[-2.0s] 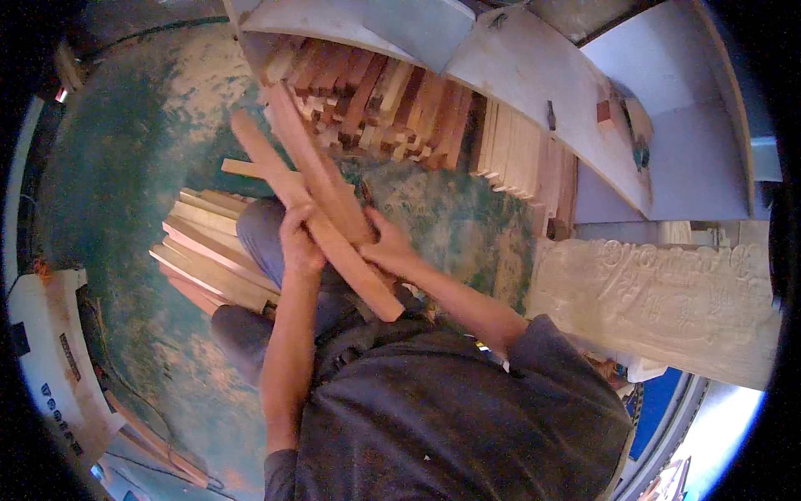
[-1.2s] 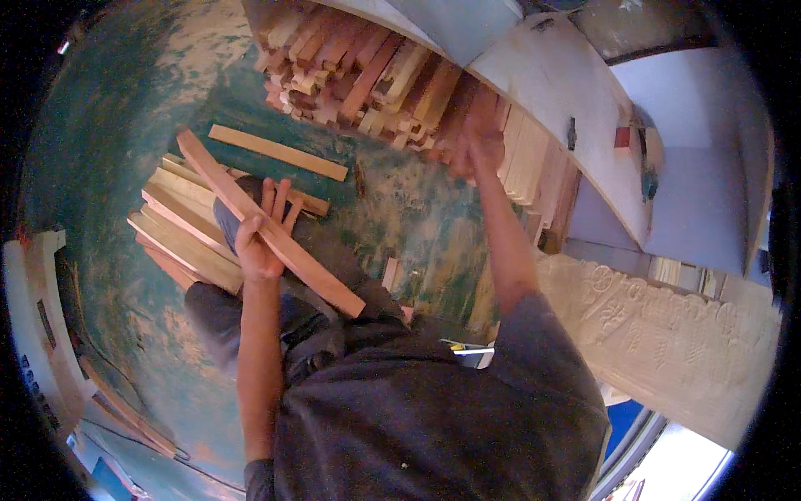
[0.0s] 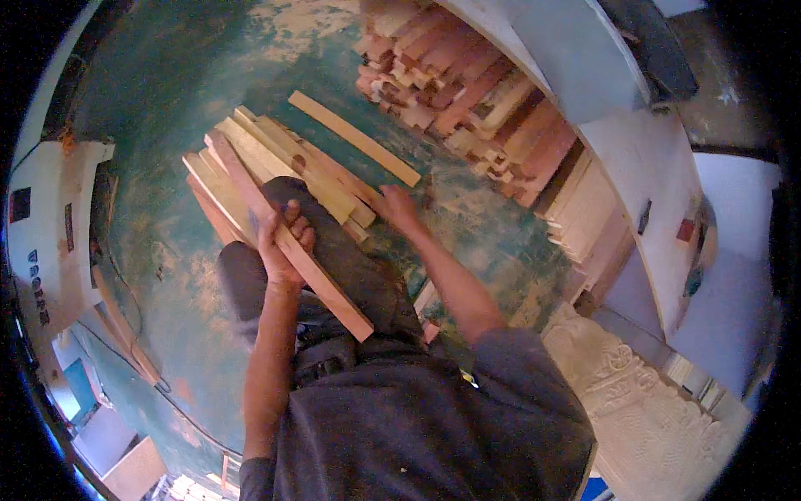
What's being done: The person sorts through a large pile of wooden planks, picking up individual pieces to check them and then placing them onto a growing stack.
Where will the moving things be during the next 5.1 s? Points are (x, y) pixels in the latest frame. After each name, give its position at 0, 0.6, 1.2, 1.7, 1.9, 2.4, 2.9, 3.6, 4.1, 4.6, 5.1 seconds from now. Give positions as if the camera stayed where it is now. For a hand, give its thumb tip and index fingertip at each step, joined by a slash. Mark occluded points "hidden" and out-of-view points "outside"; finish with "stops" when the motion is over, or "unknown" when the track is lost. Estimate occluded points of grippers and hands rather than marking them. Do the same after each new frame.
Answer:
narrow reddish wooden plank: (285, 240) (290, 242) (294, 208) (277, 206) (271, 206) (261, 219) (290, 163) (550, 220) hidden hidden hidden
bunch of tan and brown planks: (328, 167) (341, 147) (277, 172) (233, 222) (233, 219) (293, 211) (322, 164) (560, 222) (545, 149) (547, 157) (543, 160)
yellow wooden plank: (355, 138) (355, 138) (355, 138) (355, 138) (355, 138) (355, 138) (355, 138) (355, 138) (355, 138) (355, 138) (369, 125)
left hand: (276, 215)/(279, 207) (283, 220)/(282, 213) (273, 186)/(296, 163) (264, 200)/(292, 167) (267, 202)/(293, 164) (248, 206)/(287, 159) (303, 187)/(309, 156) (405, 239)/(398, 199) (400, 237)/(397, 208) (399, 234)/(398, 206) (364, 236)/(361, 211)
right hand: (374, 209)/(383, 190) (406, 202)/(408, 170) (404, 273)/(411, 216) (361, 282)/(375, 230) (361, 280)/(373, 235) (326, 298)/(351, 246) (355, 270)/(394, 195) (531, 247)/(557, 239) (523, 117)/(558, 121) (536, 136)/(566, 135) (404, 185)/(415, 163)

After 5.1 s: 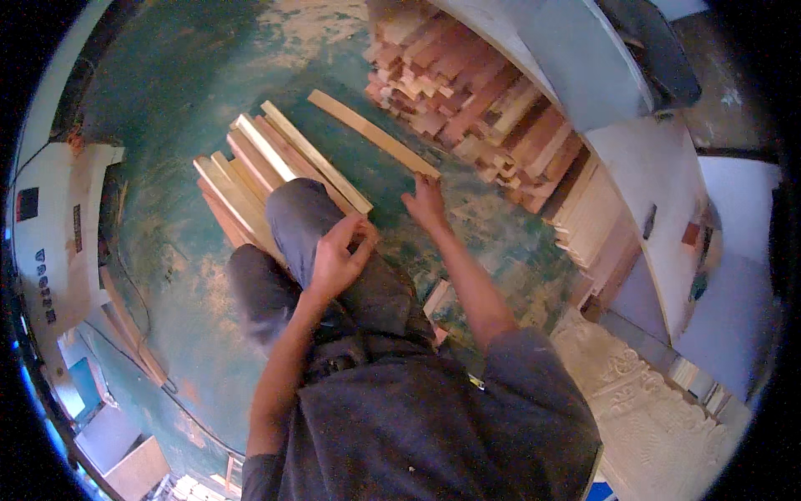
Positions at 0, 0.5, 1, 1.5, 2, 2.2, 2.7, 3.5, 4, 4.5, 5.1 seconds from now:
yellow wooden plank: (376, 133) (348, 151) (301, 141) (315, 147) stops
bunch of pale and brown planks: (297, 157) (297, 157) (297, 157) (278, 162) (290, 170) (292, 167) (306, 165) (210, 231) (240, 218) (402, 174) (396, 46)
left hand: (373, 242)/(369, 217) (351, 256)/(343, 239) (356, 254)/(347, 238) (357, 254)/(348, 240) (337, 263)/(327, 248) (334, 256)/(325, 241) (338, 252)/(328, 240) (225, 205)/(254, 174) (251, 188)/(286, 167) (326, 219)/(333, 210) (323, 230)/(326, 215)
right hand: (411, 191)/(422, 169) (387, 199)/(391, 187) (341, 204)/(347, 172) (358, 220)/(356, 189) (343, 231)/(349, 187) (346, 232)/(353, 190) (382, 230)/(395, 186) (349, 308)/(376, 235) (308, 247)/(314, 174) (433, 182)/(473, 145) (417, 6)/(456, 3)

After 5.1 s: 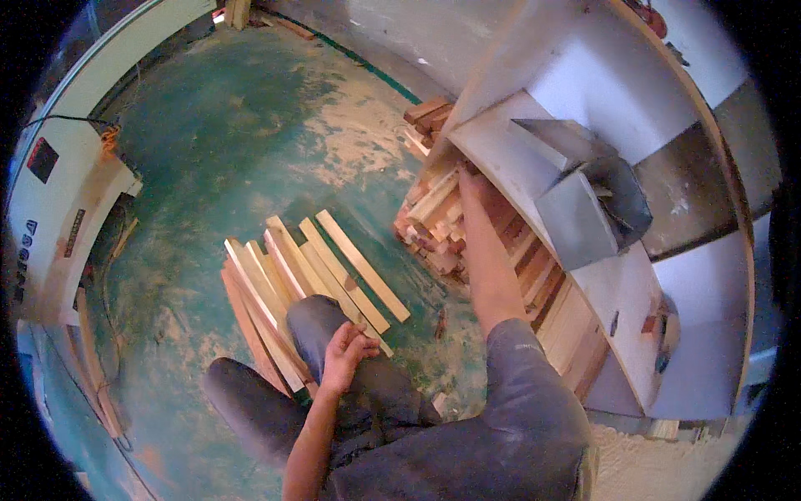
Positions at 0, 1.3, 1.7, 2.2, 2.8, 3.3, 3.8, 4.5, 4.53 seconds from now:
bunch of pale and brown planks: (441, 194) (449, 171) stops
right hand: (457, 161)/(481, 160) (414, 206)/(397, 187) (449, 193)/(467, 186) (450, 191)/(465, 180) (442, 197)/(452, 186) (441, 172)/(465, 169) (428, 180)/(449, 186) (414, 196)/(449, 175) (417, 195)/(451, 174)

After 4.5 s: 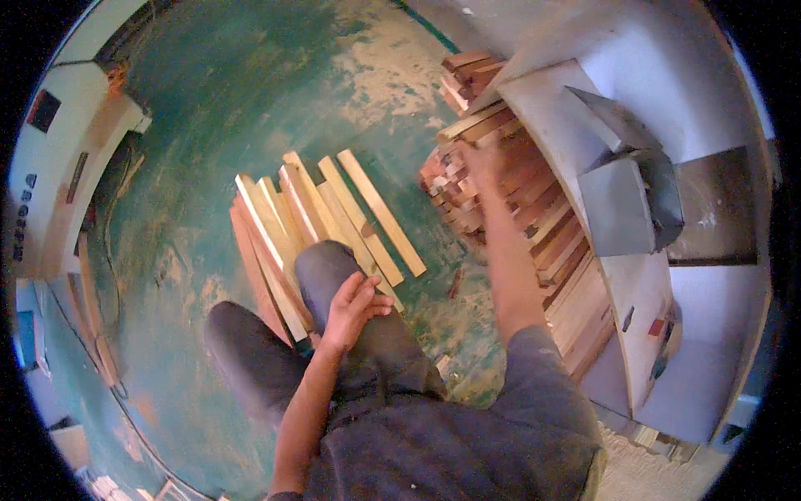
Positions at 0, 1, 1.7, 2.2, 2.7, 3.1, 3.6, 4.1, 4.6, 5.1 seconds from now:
yellow wooden plank: (382, 212) (382, 212) (382, 212) (382, 212) (381, 207) (376, 207) (395, 251) (331, 248) (313, 251) (318, 280)
bunch of pale yellow planks with a knot: (358, 228) (358, 228) (358, 228) (360, 230) (366, 224) (365, 218) (393, 255) (320, 271) (310, 271) (312, 287)
left hand: (368, 288)/(370, 278) (368, 289)/(364, 275) (366, 288)/(362, 276) (366, 288)/(359, 274) (363, 290)/(356, 277) (366, 292)/(357, 276) (363, 275)/(359, 263) (296, 260)/(334, 235) (296, 263)/(334, 240) (302, 268)/(329, 245)
right hand: (451, 146)/(488, 130) (386, 279)/(407, 238) (379, 291)/(388, 246) (390, 297)/(390, 265) (396, 281)/(408, 240) (383, 273)/(398, 230) (412, 287)/(404, 267) (386, 305)/(394, 268) (366, 315)/(370, 275) (385, 340)/(384, 294)

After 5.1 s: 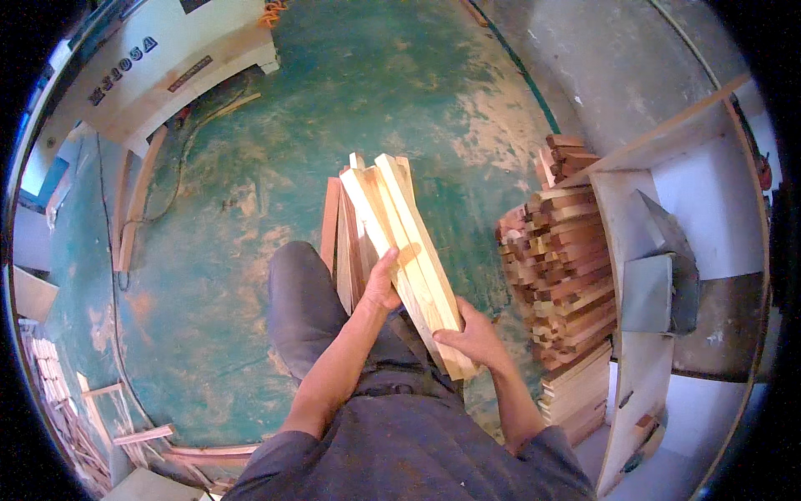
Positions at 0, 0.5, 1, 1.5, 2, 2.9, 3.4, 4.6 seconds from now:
yellow wooden plank: (425, 257) (421, 239) (513, 278) (576, 306) (583, 235) (583, 229) (583, 229) hidden
bunch of pale yellow planks with a knot: (409, 263) (407, 244) (501, 280) (573, 303) (572, 231) (575, 218) (580, 223) (580, 223)
bunch of cream and pinkish planks: hidden hidden hidden hidden (412, 213) (412, 213) (412, 213) (445, 242)
left hand: (395, 248)/(420, 243) (395, 252)/(400, 240) (469, 270)/(452, 250) (437, 289)/(434, 274) (428, 292)/(426, 276) (426, 293)/(421, 276) (426, 292)/(419, 274) (390, 298)/(384, 291)
right hand: (440, 336)/(450, 300) (422, 334)/(453, 290) (468, 339)/(503, 309) (551, 311)/(571, 311) (562, 221)/(582, 234) (557, 223)/(576, 227) (477, 253)/(491, 240) (453, 291)/(478, 273)

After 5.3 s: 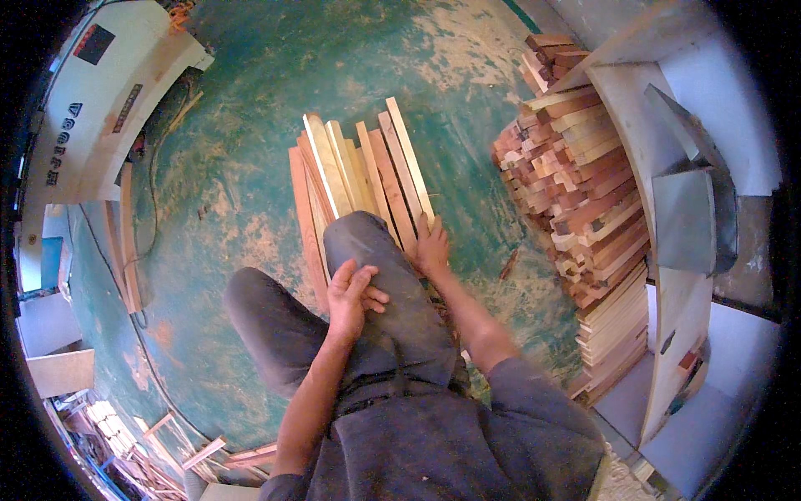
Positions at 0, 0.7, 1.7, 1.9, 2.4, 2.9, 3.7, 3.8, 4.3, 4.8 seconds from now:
bunch of cream and pinkish planks: (403, 175) (421, 183) (330, 229) (317, 226) (303, 209) (463, 216) (618, 205) (613, 195) (601, 185) (605, 187)
left hand: (367, 272)/(359, 261) (373, 264)/(367, 254) (317, 211)/(363, 182) (324, 211)/(354, 189) (318, 209)/(330, 186) (448, 225)/(431, 209) (431, 250)/(426, 234) (428, 252)/(424, 237) (429, 254)/(427, 240) (428, 257)/(428, 243)
right hand: (411, 250)/(433, 214) (438, 247)/(460, 211) (420, 316)/(428, 261) (411, 313)/(424, 250) (402, 311)/(420, 241) (468, 308)/(507, 261) (612, 191)/(622, 207) (619, 167)/(635, 189) (602, 156)/(620, 163) (586, 155)/(600, 155)

